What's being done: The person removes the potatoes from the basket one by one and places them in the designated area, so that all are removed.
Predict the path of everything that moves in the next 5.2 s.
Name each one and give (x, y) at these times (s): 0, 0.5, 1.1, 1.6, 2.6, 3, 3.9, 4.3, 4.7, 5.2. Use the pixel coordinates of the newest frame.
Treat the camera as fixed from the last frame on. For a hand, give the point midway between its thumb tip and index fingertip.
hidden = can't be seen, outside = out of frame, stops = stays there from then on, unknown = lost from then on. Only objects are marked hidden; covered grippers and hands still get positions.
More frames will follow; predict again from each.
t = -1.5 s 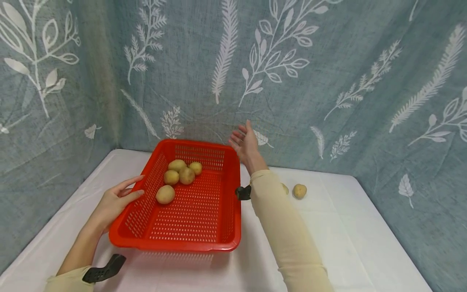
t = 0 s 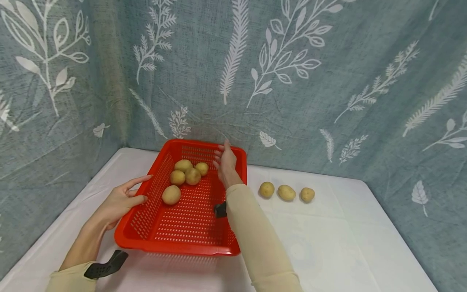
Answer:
small yellow potato: (202, 169) (202, 169) (202, 169) (202, 169) (202, 170) (205, 169) (203, 155) (200, 153) (206, 146) (239, 139)
right hand: (213, 143) (214, 145) (206, 154) (202, 159) (192, 166) (196, 162) (199, 150) (197, 148) (203, 140) (234, 133)

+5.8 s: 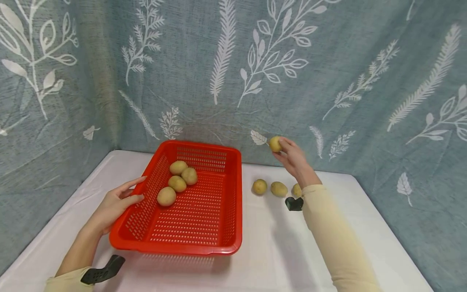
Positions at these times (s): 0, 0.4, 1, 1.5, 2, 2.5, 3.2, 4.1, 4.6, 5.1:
small yellow potato: (275, 144) (308, 162) (322, 190) (315, 191) (315, 192) (314, 192) (320, 193) stops
right hand: (270, 139) (301, 156) (314, 182) (306, 184) (308, 186) (309, 186) (318, 189) (328, 169) (319, 154) (294, 142)

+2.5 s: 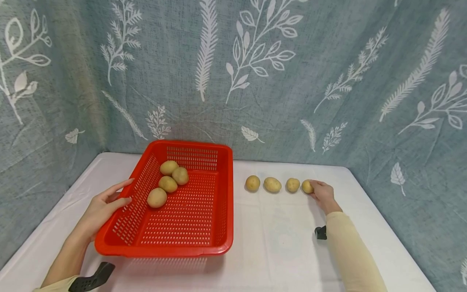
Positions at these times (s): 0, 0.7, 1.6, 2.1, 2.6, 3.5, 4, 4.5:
right hand: (303, 181) (312, 183) (321, 163) (311, 148) (285, 137) (222, 130) (201, 136) (184, 144)

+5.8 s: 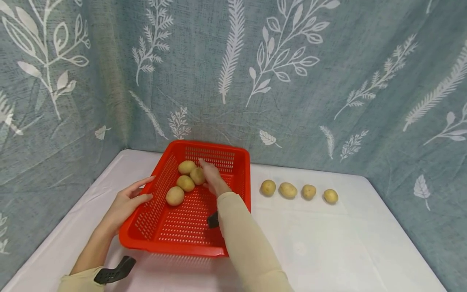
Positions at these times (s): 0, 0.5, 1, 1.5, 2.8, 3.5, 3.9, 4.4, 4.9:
round brownish potato: (198, 176) (196, 177) (196, 176) (196, 176) (196, 152) (197, 157) (196, 158) (197, 159) (197, 154)
right hand: (194, 160) (188, 171) (188, 171) (189, 172) (193, 148) (191, 153) (190, 154) (191, 155) (191, 149)

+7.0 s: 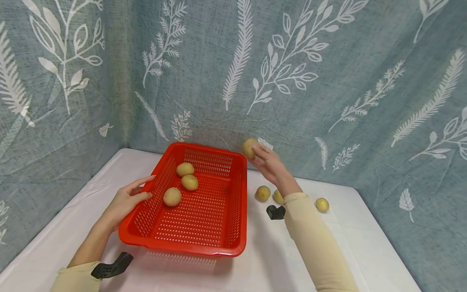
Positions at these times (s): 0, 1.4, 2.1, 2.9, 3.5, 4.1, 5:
round brownish potato: (250, 148) (273, 182) (267, 205) (262, 211) stops
right hand: (244, 145) (266, 178) (258, 201) (253, 205) (255, 203) stops

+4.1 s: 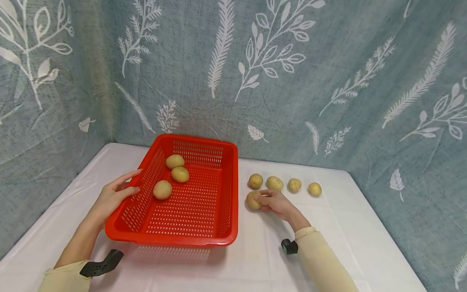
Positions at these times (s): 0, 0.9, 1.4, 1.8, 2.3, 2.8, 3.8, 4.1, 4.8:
right hand: (246, 194) (249, 193) (257, 188) (264, 182) (271, 168) (271, 153) (247, 134) (235, 128) (203, 130)

